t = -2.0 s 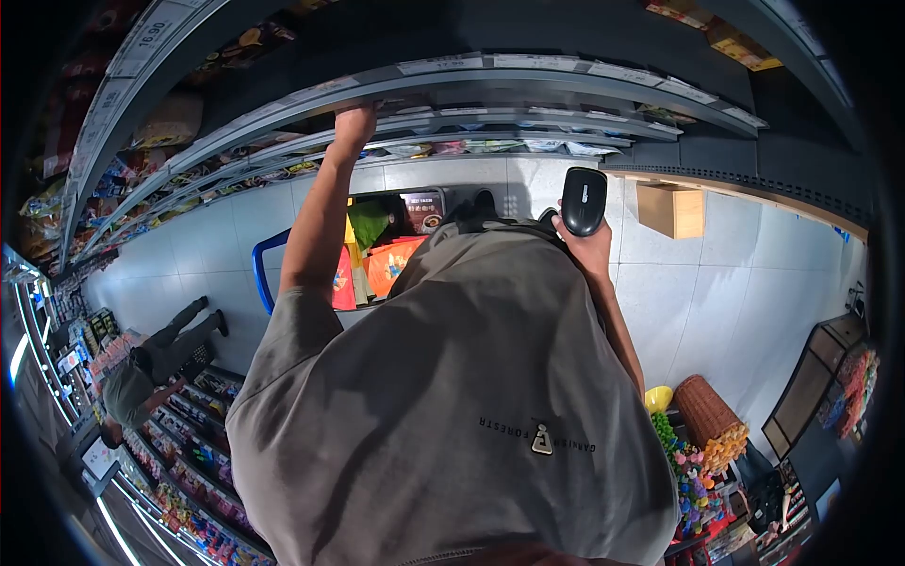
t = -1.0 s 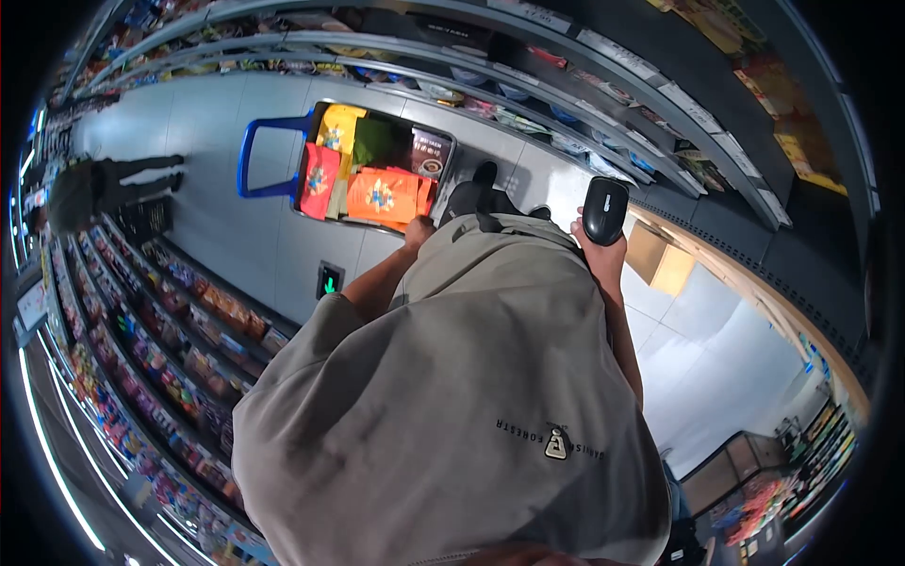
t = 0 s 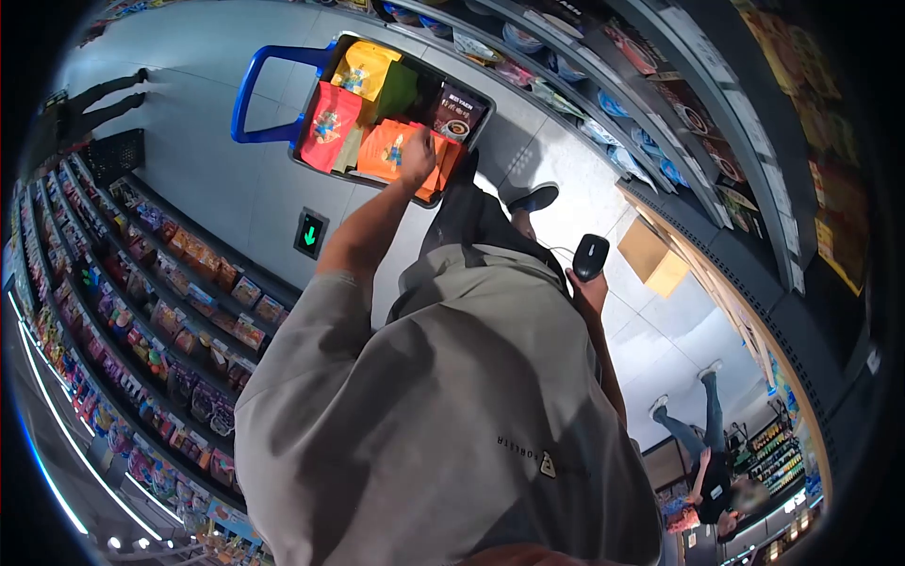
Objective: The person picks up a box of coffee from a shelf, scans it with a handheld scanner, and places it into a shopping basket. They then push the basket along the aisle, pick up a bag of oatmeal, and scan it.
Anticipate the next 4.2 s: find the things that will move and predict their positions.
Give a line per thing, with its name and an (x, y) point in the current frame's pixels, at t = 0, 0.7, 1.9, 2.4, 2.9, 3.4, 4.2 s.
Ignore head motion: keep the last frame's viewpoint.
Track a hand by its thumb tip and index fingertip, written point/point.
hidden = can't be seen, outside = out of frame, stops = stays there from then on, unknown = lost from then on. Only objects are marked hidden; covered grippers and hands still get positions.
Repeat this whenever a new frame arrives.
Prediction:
black handheld barcode scanner: (590, 256) (572, 279) (567, 262) stops
left hand: (431, 136)/(430, 133) (459, 112)/(441, 99) (455, 113)/(443, 108) (445, 107)/(440, 106) (432, 95)/(433, 100) (437, 91)/(436, 94) (433, 88)/(432, 93)
right hand: (569, 268)/(581, 262) (552, 287)/(556, 288) (547, 271)/(549, 272) stops

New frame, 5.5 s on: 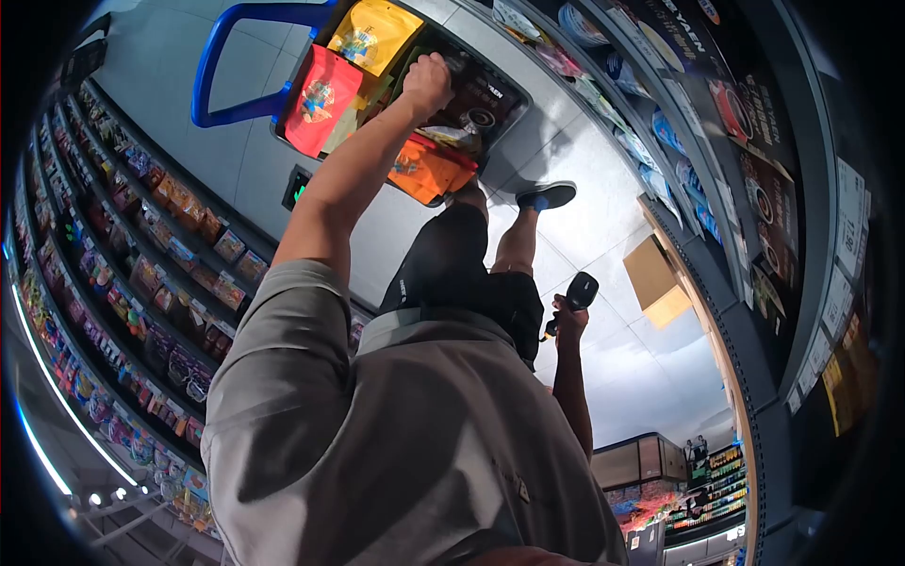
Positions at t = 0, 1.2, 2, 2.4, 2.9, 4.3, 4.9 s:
black handheld barcode scanner: (580, 291) (599, 326) (681, 432) (666, 453) (652, 465) (648, 479) (645, 488)
dark YAEN coffee box with red cup picture: (467, 99) (441, 147) (627, 430) (649, 448) (667, 449) (663, 470) (665, 469)
left hand: (447, 86)/(435, 66) (436, 143)/(409, 95) (632, 452)/(664, 415) (681, 468)/(702, 427) (615, 474)/(643, 447) (618, 483)/(654, 466) (622, 473)/(656, 452)
right hand: (556, 297)/(562, 296) (576, 323)/(576, 326) (661, 438)/(679, 414) (647, 455)/(669, 433) (645, 462)/(663, 446) (637, 477)/(651, 464) (637, 483)/(650, 474)

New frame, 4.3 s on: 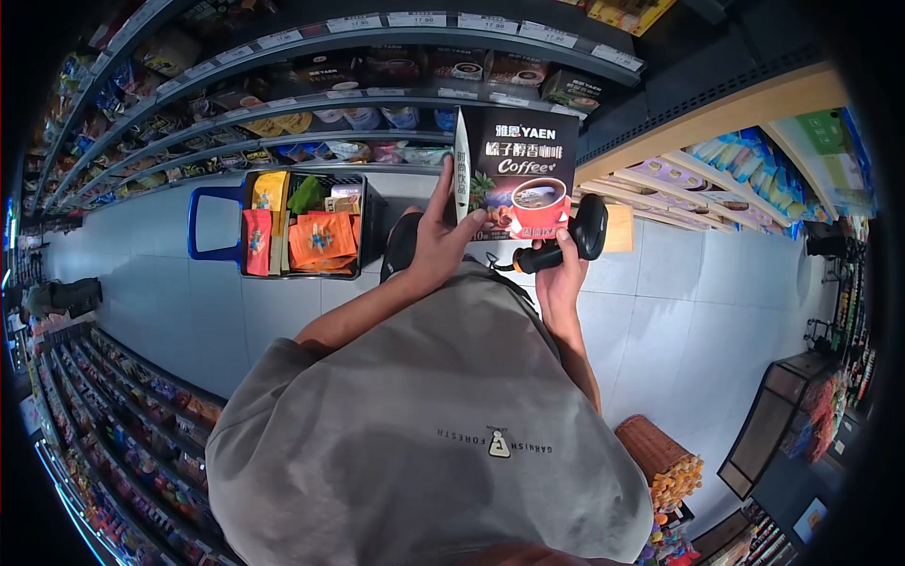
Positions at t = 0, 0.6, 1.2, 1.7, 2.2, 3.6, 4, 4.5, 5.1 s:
black handheld barcode scanner: (590, 226) (606, 238) (598, 245) (579, 250) (605, 233) (576, 229) (588, 227) (618, 228) (566, 251)
dark YAEN coffee box with red cup picture: (518, 173) (524, 173) (505, 162) (493, 167) (537, 164) (535, 180) (536, 183) (529, 165) (473, 161)
left hand: (480, 213)/(449, 158) (483, 211)/(464, 164) (467, 193)/(469, 163) (460, 192)/(469, 168) (500, 237)/(455, 150) (536, 278)/(494, 177) (509, 267)/(481, 179) (498, 223)/(468, 165) (485, 210)/(437, 156)
right hand: (562, 231)/(566, 214) (575, 235)/(582, 221) (529, 244)/(578, 220) (507, 252)/(556, 220) (582, 233)/(577, 214) (567, 225)/(538, 202) (575, 227)/(555, 201) (581, 224)/(599, 201) (492, 233)/(536, 209)

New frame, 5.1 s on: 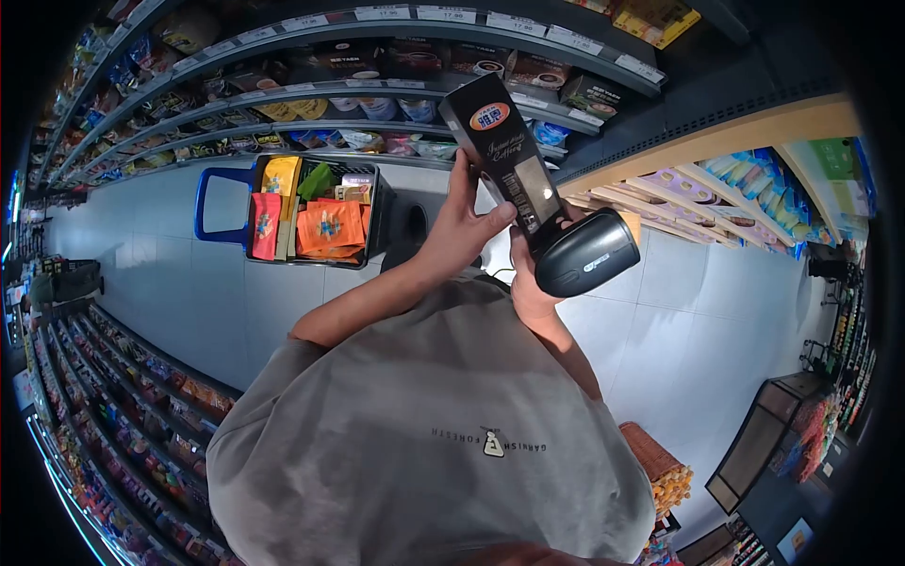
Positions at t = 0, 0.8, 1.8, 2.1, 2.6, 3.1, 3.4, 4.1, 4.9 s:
black handheld barcode scanner: (585, 253) (494, 277) (609, 222) (580, 254) (576, 282) (533, 303) (536, 293) (605, 176) (599, 157)
dark YAEN coffee box with red cup picture: (501, 158) (480, 155) (496, 144) (486, 161) (482, 188) (480, 186) (476, 185) (485, 168) (498, 168)
left hand: (510, 208)/(462, 151) (471, 196)/(475, 168) (438, 160)/(472, 153) (439, 168)/(475, 159) (430, 174)/(464, 175) (425, 167)/(449, 170) (421, 169)/(442, 170) (484, 175)/(531, 190) (478, 183)/(502, 183)
right hand: (514, 231)/(560, 211) (478, 264)/(492, 240) (545, 224)/(589, 197) (499, 257)/(559, 222) (536, 312)/(552, 277) (538, 342)/(535, 300) (540, 335)/(540, 299) (573, 192)/(582, 165) (573, 179)/(564, 153)

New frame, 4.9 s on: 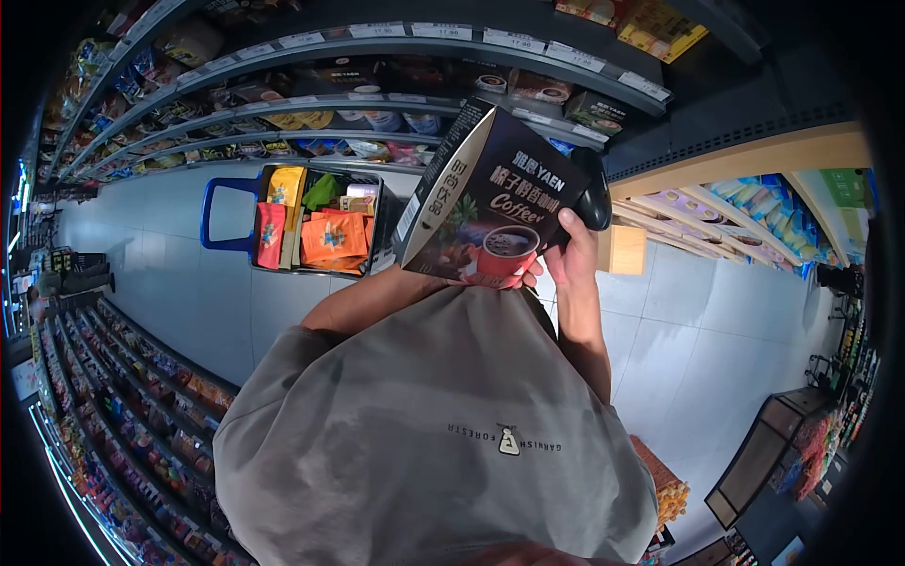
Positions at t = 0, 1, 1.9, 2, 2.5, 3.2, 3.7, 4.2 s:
black handheld barcode scanner: (593, 188) (608, 197) (555, 237) (551, 230) (512, 191) (503, 163) (506, 169) (501, 171)
dark YAEN coffee box with red cup picture: (488, 198) (516, 192) (468, 200) (464, 198) (449, 172) (399, 82) (404, 76) (404, 72)
left hand: (468, 213)/(492, 212) (466, 239)/(475, 221) (450, 225)/(440, 202) (442, 219)/(417, 189) (437, 188)/(454, 138) (386, 96)/(399, 62) (393, 84)/(407, 60) (399, 85)/(408, 61)
right hand: (564, 212)/(557, 182) (570, 204)/(585, 195) (509, 247)/(531, 230) (504, 243)/(525, 228) (476, 206)/(499, 186) (470, 174)/(486, 159) (473, 179)/(487, 170) (469, 181)/(483, 173)

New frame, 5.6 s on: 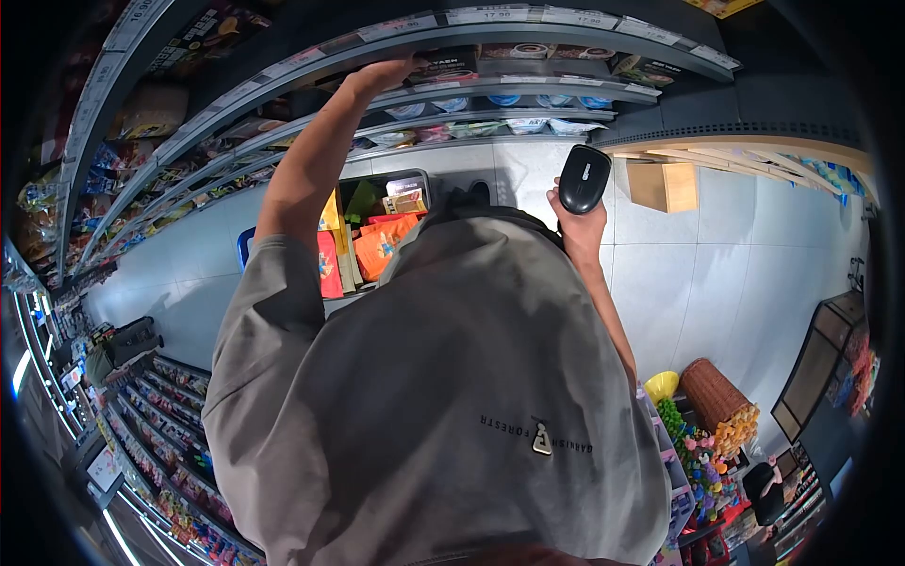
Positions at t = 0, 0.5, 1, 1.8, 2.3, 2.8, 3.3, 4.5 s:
black handheld barcode scanner: (583, 178) (580, 178) hidden hidden (590, 195) (602, 213) (603, 231) (560, 309)
left hand: (428, 62)/(433, 43) (419, 62)/(426, 45) (420, 65)/(432, 45) (417, 63)/(425, 45) (422, 139)/(416, 121) (434, 277)/(431, 279) (462, 285)/(455, 287) (483, 126)/(490, 94)

